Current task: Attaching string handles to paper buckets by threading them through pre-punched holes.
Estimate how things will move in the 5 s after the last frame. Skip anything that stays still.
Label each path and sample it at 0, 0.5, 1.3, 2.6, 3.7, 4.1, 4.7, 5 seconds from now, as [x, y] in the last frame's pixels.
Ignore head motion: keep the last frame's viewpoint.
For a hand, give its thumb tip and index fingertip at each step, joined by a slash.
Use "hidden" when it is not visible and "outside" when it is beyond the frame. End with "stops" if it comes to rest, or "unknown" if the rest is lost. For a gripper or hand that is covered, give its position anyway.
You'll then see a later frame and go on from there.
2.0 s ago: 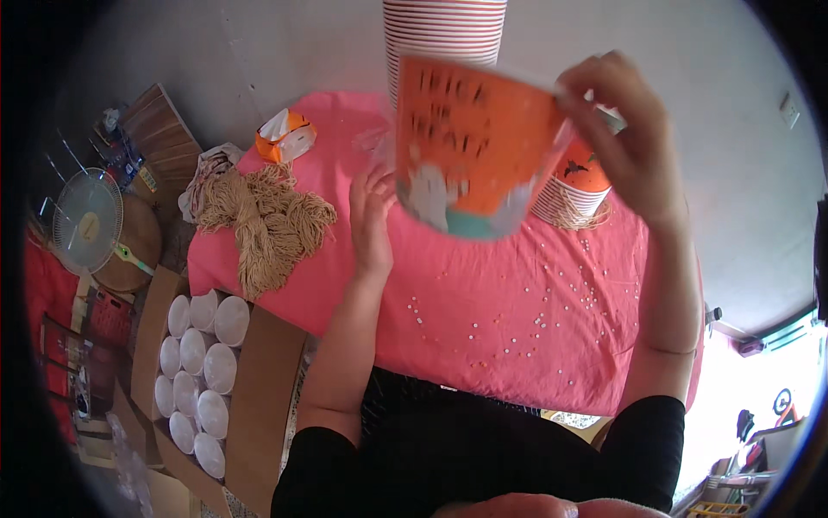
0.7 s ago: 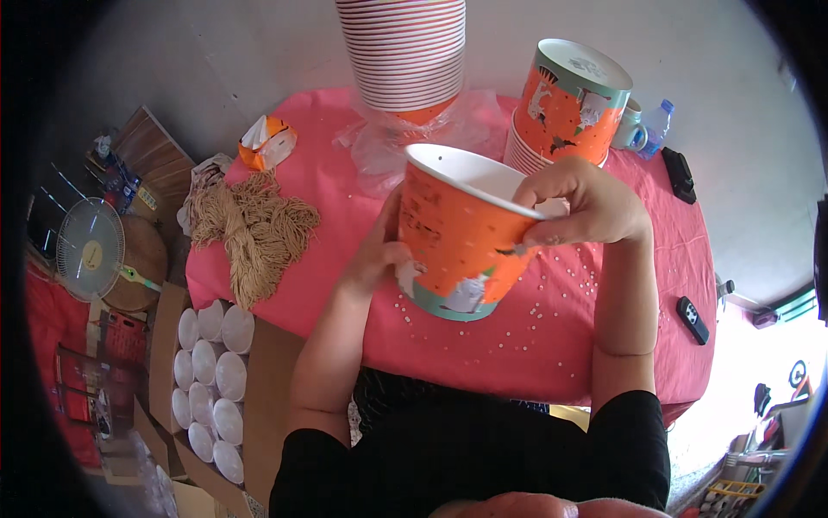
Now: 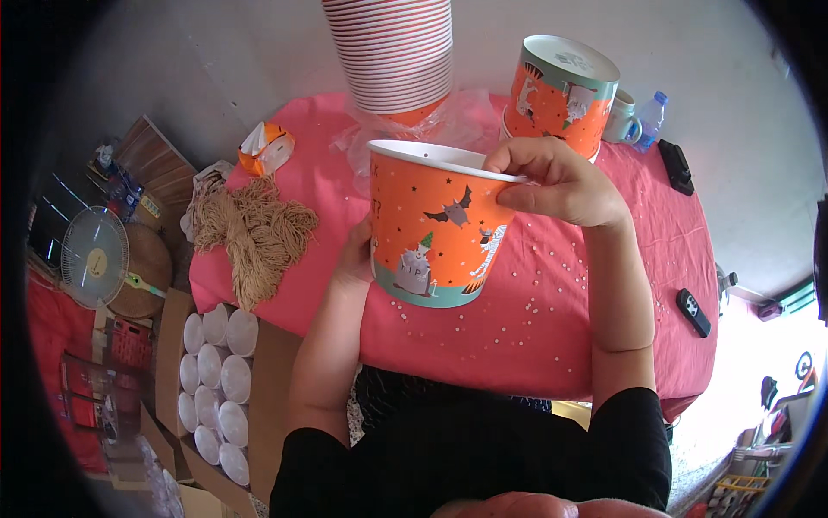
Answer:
orange Halloween paper bucket: [440, 223] [440, 221] [463, 214] [456, 224] [466, 224] [470, 220] [476, 218] [482, 219]
length of tan twine: hidden hidden hidden [368, 289] [369, 280] [373, 279] [395, 280] [425, 271]
left hand: [366, 222]/[409, 199] [369, 219]/[408, 195] [406, 216]/[405, 207] [428, 290]/[433, 287] [438, 274]/[429, 276] [439, 271]/[431, 275] [449, 266]/[439, 264] [432, 276]/[420, 261]
right hand: [502, 203]/[487, 192] [496, 192]/[488, 192] [484, 245]/[482, 229] [466, 264]/[457, 243] [471, 247]/[465, 236] [474, 242]/[470, 236] [468, 249]/[464, 247] [508, 190]/[504, 184]

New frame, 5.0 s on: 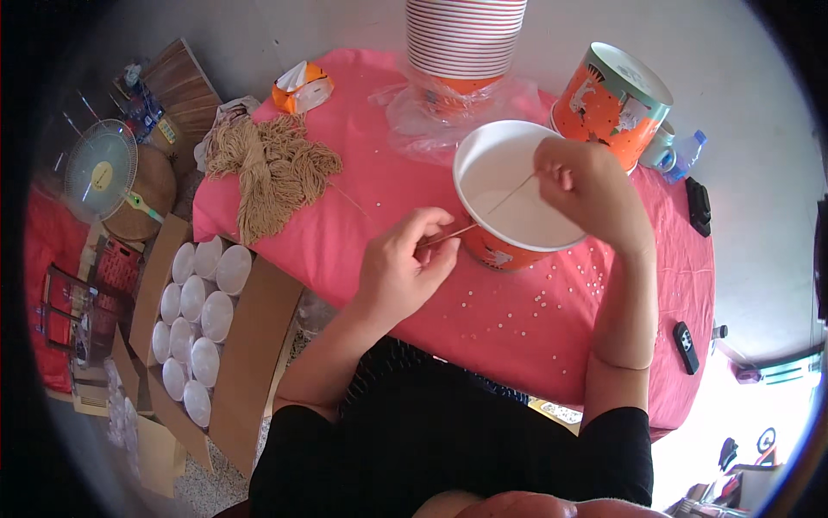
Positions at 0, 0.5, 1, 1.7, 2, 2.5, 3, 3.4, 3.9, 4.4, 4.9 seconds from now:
length of tan twine: [450, 236] [550, 196] [565, 246] [530, 239] [522, 224] [514, 234] [515, 221] [509, 219] [515, 253] [514, 268] [510, 267]
left hand: [454, 243]/[447, 225] [401, 252]/[412, 243] [413, 262]/[432, 239] [444, 228]/[448, 205] [469, 213]/[472, 204] [485, 218]/[491, 211] [459, 189]/[466, 190] [459, 198]/[468, 200] [468, 215]/[469, 208] [467, 219]/[474, 213] [472, 225]/[468, 218]
right hand: [550, 175]/[548, 169] [746, 140]/[736, 131] [745, 296]/[750, 289] [554, 241]/[554, 238] [545, 226]/[539, 220] [518, 215]/[514, 207] [503, 217]/[503, 202] [508, 201]/[513, 193] [526, 207]/[530, 196] [492, 215]/[501, 207] [490, 217]/[491, 217]

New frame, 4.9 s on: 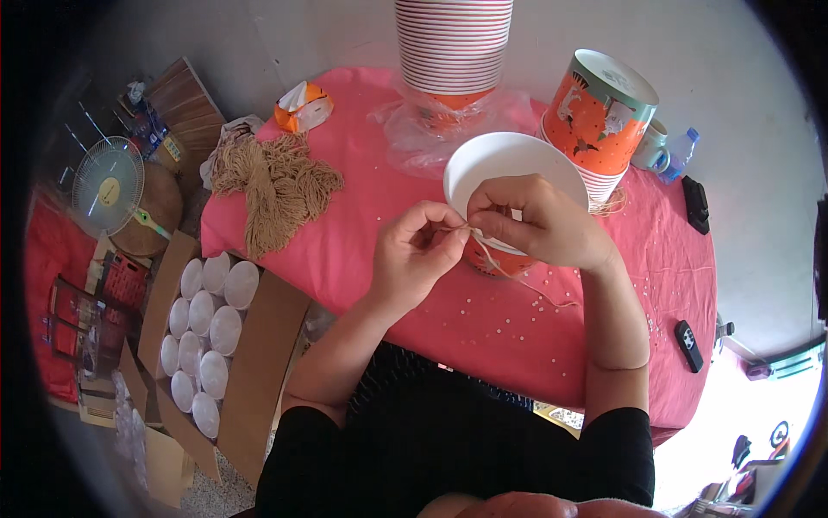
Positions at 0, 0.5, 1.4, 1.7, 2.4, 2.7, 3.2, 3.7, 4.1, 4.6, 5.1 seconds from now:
orange Halloween paper bucket: [511, 203] [511, 203] [511, 203] [511, 203] [511, 203] [511, 203] [511, 203] [511, 203] [504, 204] [452, 203] [460, 199]
length of tan twine: [502, 272] [503, 274] [506, 267] [505, 262] [470, 206] [467, 206] [504, 184] [516, 168] [523, 205] [549, 195] [505, 187]
left hand: [465, 234]/[461, 227] [456, 225]/[454, 218] [448, 224]/[450, 216] [447, 223]/[450, 218] [445, 221]/[447, 210] [459, 214]/[454, 203] [449, 220]/[445, 218] [436, 229]/[432, 208] [460, 234]/[459, 218] [399, 131]/[398, 119] [458, 234]/[480, 239]
right hand: [480, 225]/[482, 225] [476, 225]/[484, 222] [477, 225]/[477, 213] [486, 211]/[488, 198] [489, 213]/[488, 195] [485, 219]/[481, 202] [536, 199]/[535, 171] [546, 165]/[550, 154] [542, 197]/[537, 181] [575, 235]/[562, 218] [558, 155]/[545, 139]

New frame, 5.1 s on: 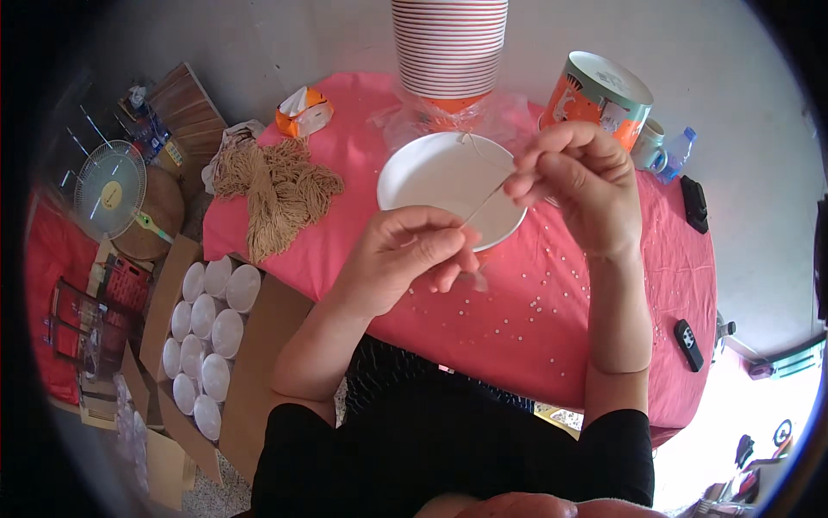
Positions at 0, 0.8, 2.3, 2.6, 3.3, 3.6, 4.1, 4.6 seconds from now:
orange Halloween paper bucket: [454, 201] [454, 201] [475, 184] [477, 184] [478, 190] [483, 195] [484, 195] [472, 198]
length of tan twine: [498, 188] [516, 176] [552, 180] [555, 181] [549, 194] [537, 187] [534, 183] [485, 210]
left hand: [453, 234]/[475, 239] [428, 238]/[422, 236] [421, 270]/[434, 257] [422, 271]/[437, 259] [434, 259]/[442, 246] [436, 252]/[427, 232] [451, 256]/[443, 251] [424, 217]/[424, 195]
right hand: [550, 156]/[536, 140] [533, 170]/[529, 140] [478, 258]/[479, 256] [481, 260]/[482, 256] [474, 260]/[472, 256] [474, 252]/[468, 250] [481, 246]/[474, 244] [504, 213]/[492, 204]

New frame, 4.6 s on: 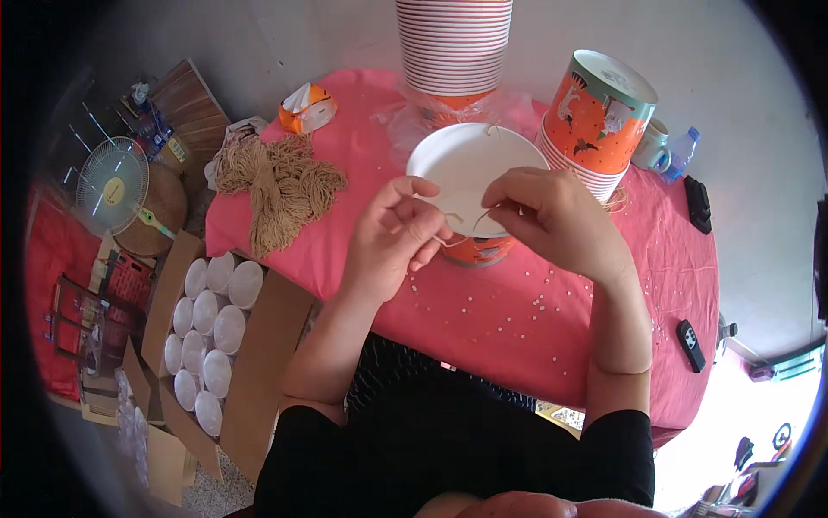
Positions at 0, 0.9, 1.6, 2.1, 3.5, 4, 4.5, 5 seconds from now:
length of tan twine: [489, 207] [492, 193] [478, 197] [496, 197] [483, 185] [477, 194] stops
left hand: [428, 213]/[428, 191] [457, 218]/[457, 212] [451, 214]/[454, 213] [454, 230]/[459, 224] [456, 238]/[453, 227] [442, 223]/[443, 218] [432, 214]/[435, 219] [442, 224]/[444, 215]
right hand: [508, 210]/[496, 201] [495, 222]/[481, 212] [486, 215]/[483, 201] [519, 205]/[516, 201] [468, 228]/[471, 231] [459, 224]/[472, 212] [458, 229]/[459, 217] [469, 220]/[470, 205]

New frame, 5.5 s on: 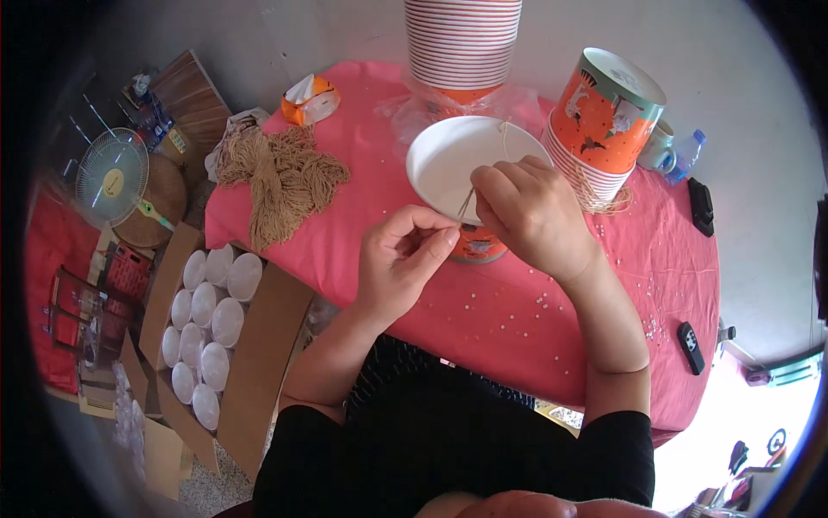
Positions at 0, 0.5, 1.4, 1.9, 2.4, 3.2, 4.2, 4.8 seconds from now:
orange Halloween paper bucket: [479, 188] [479, 188] [479, 188] [464, 183] [509, 176] [616, 93] [596, 110] [596, 110]
length of tan twine: [476, 192] [480, 192] [529, 170] [464, 168] hidden hidden hidden hidden
left hand: [449, 230]/[452, 226] [455, 209]/[451, 198] [453, 232]/[454, 216] [379, 176]/[379, 171] [411, 157]/[418, 153] [446, 195]/[447, 191] [455, 203]/[457, 199] [458, 206]/[459, 202]
right hand: [486, 199]/[487, 188] [486, 214]/[481, 195] [571, 143]/[579, 140] [541, 207]/[545, 179] [551, 120]/[553, 93] [668, 72]/[670, 91] [595, 24]/[600, 15] outside

